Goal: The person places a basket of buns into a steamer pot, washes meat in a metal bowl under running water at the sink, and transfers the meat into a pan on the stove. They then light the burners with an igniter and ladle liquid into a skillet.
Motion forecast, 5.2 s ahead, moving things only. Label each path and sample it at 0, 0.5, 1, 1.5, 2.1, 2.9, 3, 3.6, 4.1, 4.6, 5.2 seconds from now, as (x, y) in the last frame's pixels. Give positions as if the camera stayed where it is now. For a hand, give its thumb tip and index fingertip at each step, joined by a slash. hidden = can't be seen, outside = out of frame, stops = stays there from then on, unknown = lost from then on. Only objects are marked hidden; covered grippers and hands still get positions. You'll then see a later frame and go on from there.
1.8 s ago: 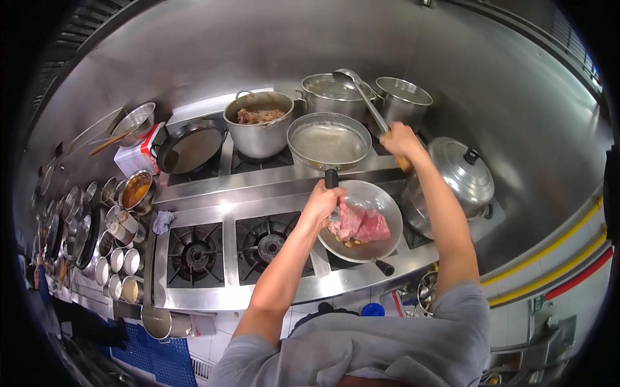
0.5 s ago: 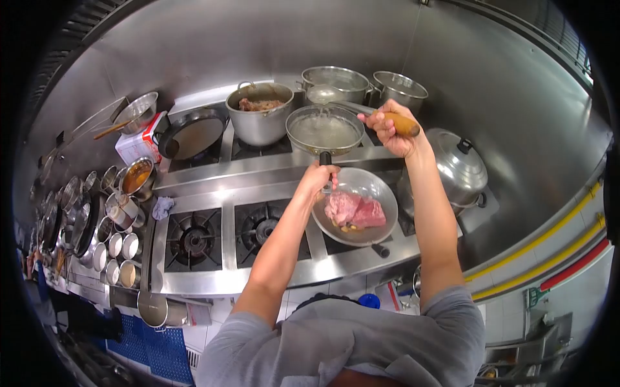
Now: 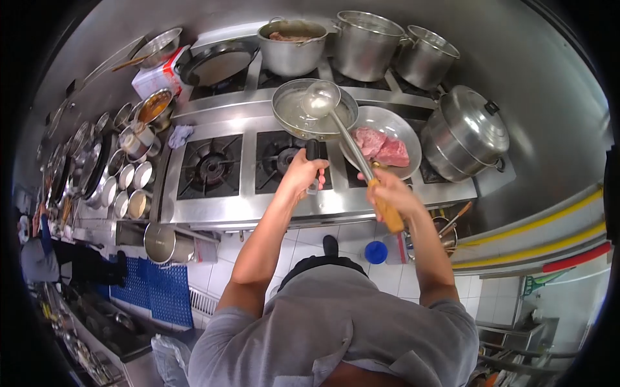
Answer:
silver skillet with long black handle: (312, 114) (291, 157) (310, 159) stops
steel ladle with wooden handle: (354, 153) (334, 188) (404, 48) (391, 26) (393, 20) (365, 77) (353, 117) (347, 194) (402, 223) (465, 264) (447, 264)
metal stove knob: hidden hidden hidden hidden hidden hidden hidden (366, 200) (366, 200) (347, 201) (351, 202)
left hand: (330, 162)/(323, 160) (309, 212)/(301, 206) (291, 206)/(300, 209) (286, 307)/(287, 313) (270, 293)/(269, 295) (261, 310)/(260, 312) (255, 301)/(253, 303) (312, 299)/(312, 300) (366, 308)/(365, 309) (350, 212)/(348, 215) (346, 213)/(349, 215)
right hand: (371, 193)/(362, 179) (351, 241)/(344, 221) (407, 66)/(401, 65) (386, 20)/(387, 21) (403, 3)/(400, 9) (391, 78)/(361, 83) (379, 121)/(349, 128) (364, 225)/(357, 204) (434, 258)/(427, 243) (474, 283)/(471, 272) (453, 275)/(451, 267)

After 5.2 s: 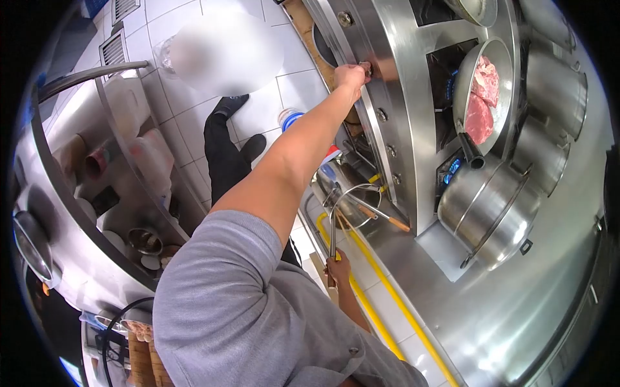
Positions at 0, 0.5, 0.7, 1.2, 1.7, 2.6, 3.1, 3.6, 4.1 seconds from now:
steel ladle with wooden handle: (333, 237) (335, 233) (335, 232) (344, 228) (368, 219) (372, 227) (374, 232) (374, 232) hidden
blue gas igniter: hidden hidden hidden hidden hidden hidden (415, 100) (405, 12) hidden
left hand: (367, 64)/(364, 69) (367, 64)/(364, 69) (368, 64)/(364, 69) (363, 65)/(356, 75) (164, 178)/(156, 156) unknown
right hand: (329, 260)/(336, 249) (331, 254)/(338, 245) (330, 252)/(338, 244) (344, 247)/(352, 242) (382, 234)/(387, 230) (232, 365)/(208, 358) (385, 120)/(406, 107) (392, 18)/(407, 11) outside

